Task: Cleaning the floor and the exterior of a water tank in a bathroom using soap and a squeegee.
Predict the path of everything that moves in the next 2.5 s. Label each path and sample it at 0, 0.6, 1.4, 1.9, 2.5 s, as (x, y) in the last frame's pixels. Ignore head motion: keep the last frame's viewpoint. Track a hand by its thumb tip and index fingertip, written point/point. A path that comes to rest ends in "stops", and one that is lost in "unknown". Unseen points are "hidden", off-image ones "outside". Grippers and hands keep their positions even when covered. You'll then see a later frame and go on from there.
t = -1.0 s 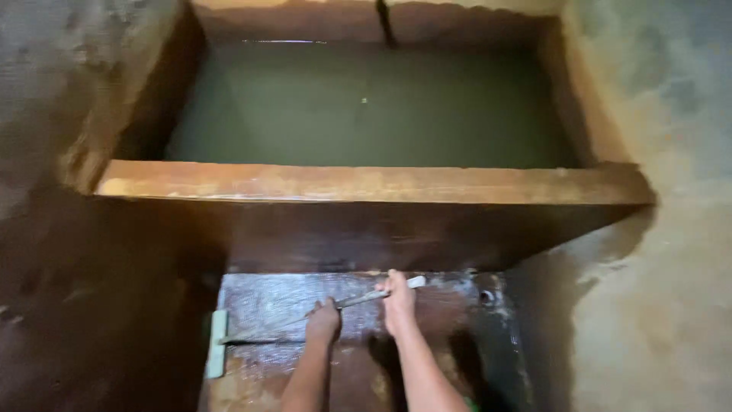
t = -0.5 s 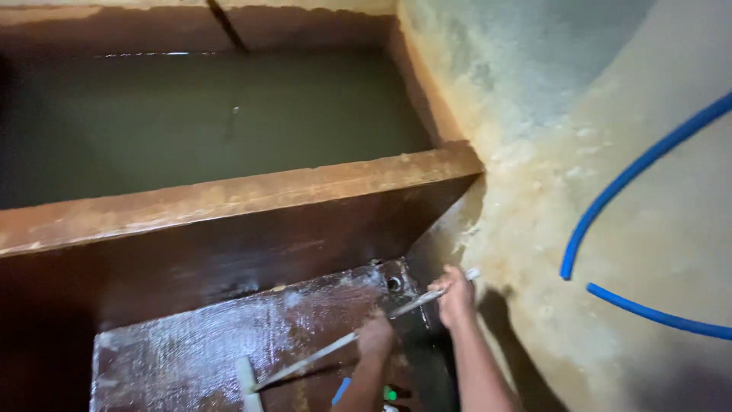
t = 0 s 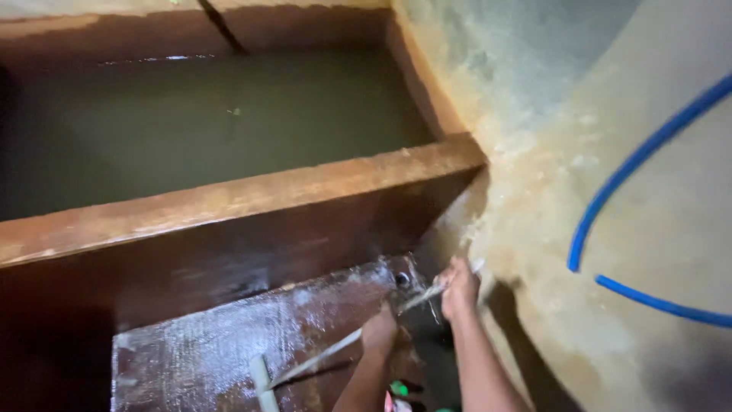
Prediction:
long-handled floor squeegee: (357, 335) (185, 371) (367, 309) (271, 337) (212, 368)
left hand: (387, 319)/(385, 315) (214, 358)/(215, 354) (387, 305)/(384, 299) (295, 324)/(293, 321) (239, 344)/(239, 341)
right hand: (457, 259)/(455, 270) (268, 304)/(271, 319) (468, 272)/(467, 286) (353, 274)/(356, 289) (288, 290)/(292, 303)

